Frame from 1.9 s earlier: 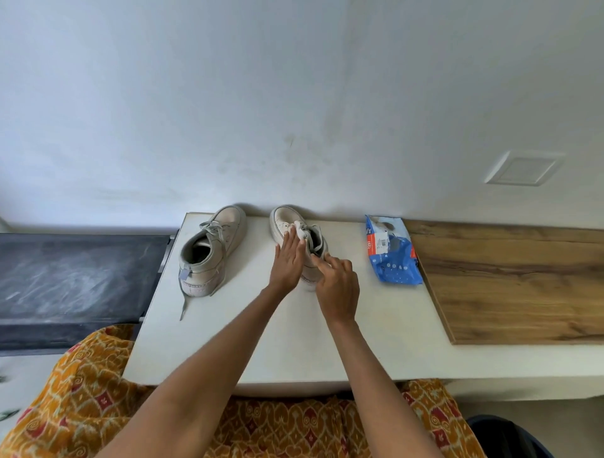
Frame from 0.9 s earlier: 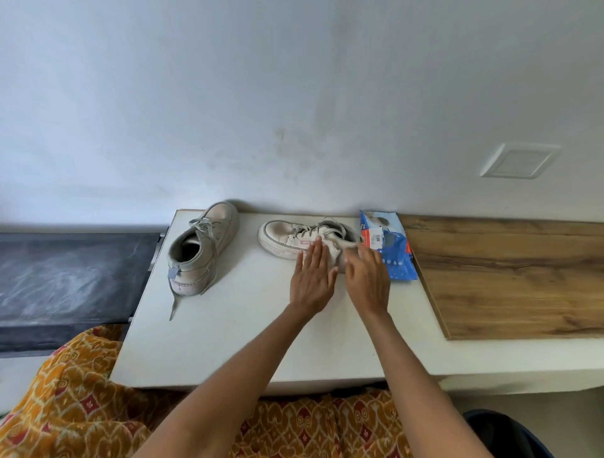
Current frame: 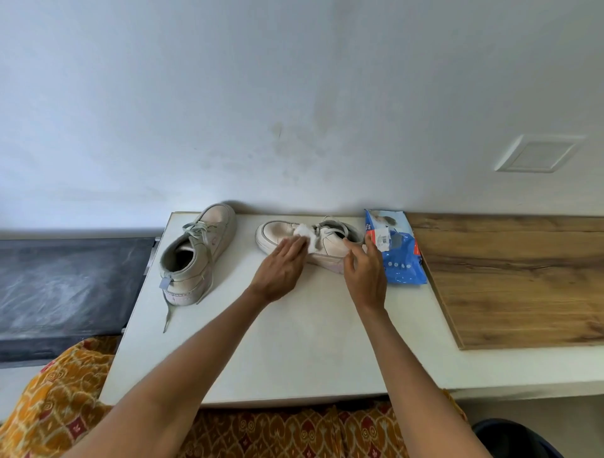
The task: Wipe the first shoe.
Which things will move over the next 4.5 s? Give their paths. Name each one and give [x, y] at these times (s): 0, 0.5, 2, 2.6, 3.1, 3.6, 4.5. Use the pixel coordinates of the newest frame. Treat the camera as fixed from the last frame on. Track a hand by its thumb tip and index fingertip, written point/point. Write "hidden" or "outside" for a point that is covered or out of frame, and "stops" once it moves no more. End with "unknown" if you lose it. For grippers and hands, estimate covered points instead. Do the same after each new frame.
white wet wipe: [305, 234] [302, 230] [289, 224] [285, 227] [286, 232] [286, 234] [250, 233]
left hand: [297, 260]/[303, 242] [313, 264]/[303, 242] [298, 242]/[292, 231] [297, 245]/[295, 235] [289, 240]/[286, 240] [294, 262]/[286, 241] [262, 244]/[269, 247]

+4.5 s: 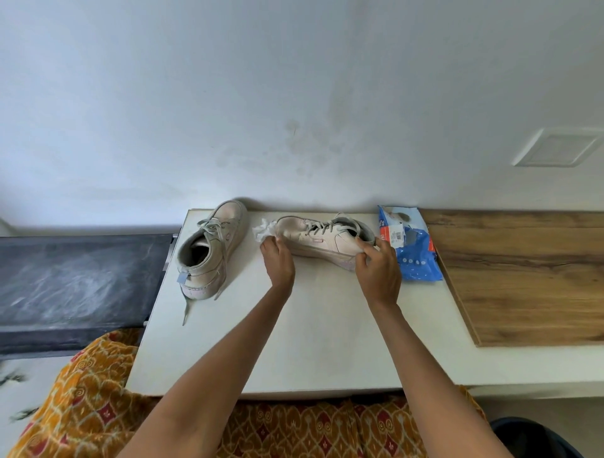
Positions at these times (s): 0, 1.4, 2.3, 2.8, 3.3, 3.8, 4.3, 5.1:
beige high-top sneaker: [324, 239] [321, 230] [317, 230] [320, 232] [312, 237] [312, 237] [314, 235] [300, 232]
white wet wipe: [265, 229] [326, 255] [320, 258] [311, 251] [313, 267] [299, 242] [311, 236] [283, 241]
left hand: [277, 241]/[284, 243] [341, 264]/[335, 249] [330, 259]/[335, 248] [321, 248]/[328, 241] [316, 275]/[316, 269] [300, 246]/[296, 244] [312, 237]/[312, 238] [297, 252]/[297, 239]
right hand: [365, 254]/[360, 238] [350, 249]/[350, 237] [345, 250]/[346, 239] [346, 254]/[344, 241] [330, 258]/[331, 245] [327, 259]/[331, 247] [334, 264]/[334, 249] [313, 277]/[307, 255]

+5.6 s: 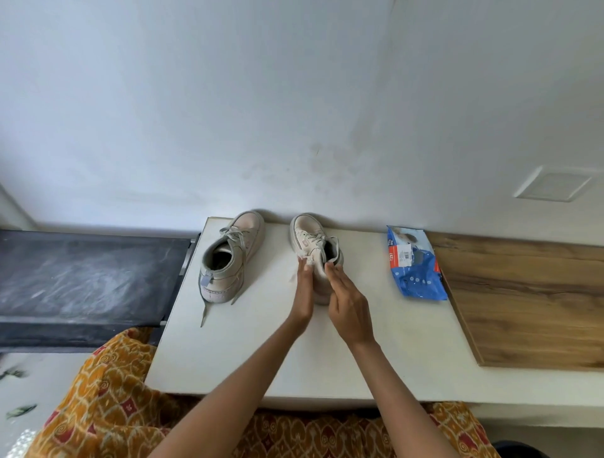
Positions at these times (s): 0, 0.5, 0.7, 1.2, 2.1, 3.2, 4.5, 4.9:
beige high-top sneaker: [316, 251] [315, 254] [315, 253] [319, 257] [318, 276] [316, 275] [312, 279] [323, 285]
white wet wipe: [304, 262] [302, 279] [312, 291] [313, 284] [308, 313] [330, 306] [316, 330] [338, 314]
left hand: [311, 263]/[311, 254] [314, 276]/[319, 268] [319, 302]/[325, 287] [319, 295]/[316, 281] [323, 341]/[316, 316] [304, 302]/[316, 291] [312, 302]/[317, 297] [308, 302]/[312, 299]
right hand: [338, 287]/[327, 266] [333, 284]/[325, 266] [336, 287]/[326, 265] [345, 276]/[350, 260] [334, 305]/[340, 286] [318, 313]/[321, 293] [317, 333]/[316, 326] [341, 317]/[342, 310]

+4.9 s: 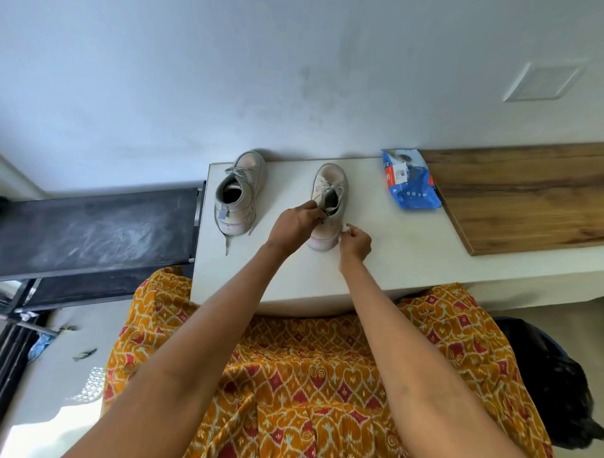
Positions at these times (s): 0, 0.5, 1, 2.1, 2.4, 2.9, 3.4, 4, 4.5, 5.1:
white wet wipe: [344, 230] [363, 223] [313, 241] [372, 210] [343, 221] [380, 194] [339, 227] [369, 191] [348, 187] [361, 218]
left hand: [316, 219]/[320, 217] [330, 223]/[321, 221] [305, 214]/[306, 211] [281, 215]/[289, 205] [286, 225]/[296, 207] [290, 238]/[289, 206] [302, 229]/[296, 206] [285, 209]/[291, 189] [291, 204]/[291, 195] [289, 206]/[291, 201]
right hand: [347, 231]/[347, 227] [359, 224]/[358, 219] [315, 240]/[313, 237] [376, 209]/[378, 205] [343, 226]/[346, 219] [384, 198]/[383, 190] [342, 233]/[342, 223] [375, 192]/[367, 184] [350, 181]/[346, 189] [361, 220]/[360, 220]

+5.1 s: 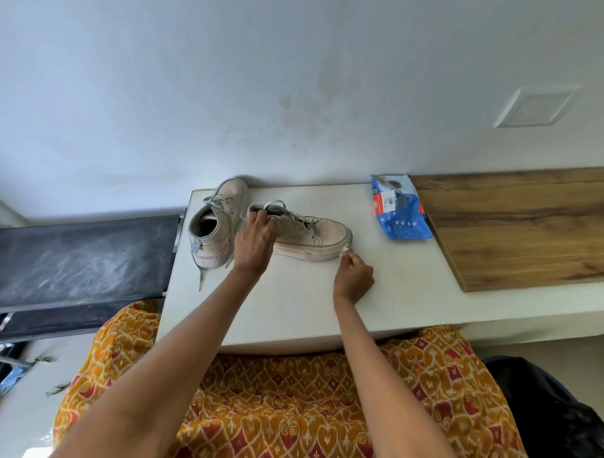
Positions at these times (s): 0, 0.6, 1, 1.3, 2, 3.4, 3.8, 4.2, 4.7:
beige high-top sneaker: [302, 234] [298, 235] [300, 234] [307, 235] [296, 245] [323, 234] [323, 231] [323, 234] [328, 229]
white wet wipe: [345, 250] [339, 227] [315, 253] [337, 234] [322, 254] [361, 264] [333, 275] [317, 265] [283, 239]
left hand: [268, 237]/[269, 233] [267, 235]/[270, 234] [279, 241]/[281, 241] [282, 251]/[285, 250] [259, 264]/[272, 252] [341, 248]/[334, 251] [341, 248]/[338, 251] [323, 268]/[320, 276] [287, 243]/[283, 245]
right hand: [345, 252]/[345, 251] [342, 229]/[348, 232] [318, 262]/[320, 257] [340, 236]/[341, 233] [328, 255]/[325, 257] [359, 264]/[361, 258] [329, 279]/[331, 279] [325, 274]/[322, 266] [355, 238]/[370, 231]

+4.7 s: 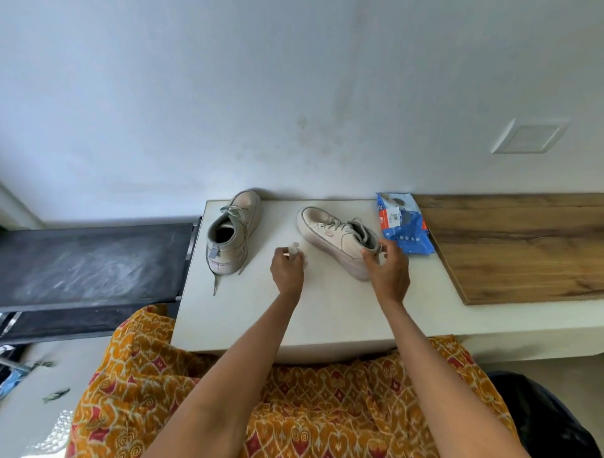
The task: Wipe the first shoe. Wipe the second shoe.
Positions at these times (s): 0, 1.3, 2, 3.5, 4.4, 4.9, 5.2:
beige high-top sneaker: [339, 241] [332, 240] [325, 229] stops
white wet wipe: [294, 249] [279, 232] [336, 249] [265, 256] [257, 263] [260, 254] [272, 246]
left hand: [298, 253]/[294, 255] [283, 240]/[282, 235] [341, 261]/[342, 252] [215, 246]/[217, 245] [221, 226]/[222, 230] [247, 236]/[237, 242] [241, 274]/[241, 270]
right hand: [364, 250]/[377, 243] [365, 242]/[372, 234] [348, 243]/[355, 238] [266, 255]/[263, 250] [256, 260]/[257, 255] [260, 250]/[260, 247] [271, 245]/[274, 243]

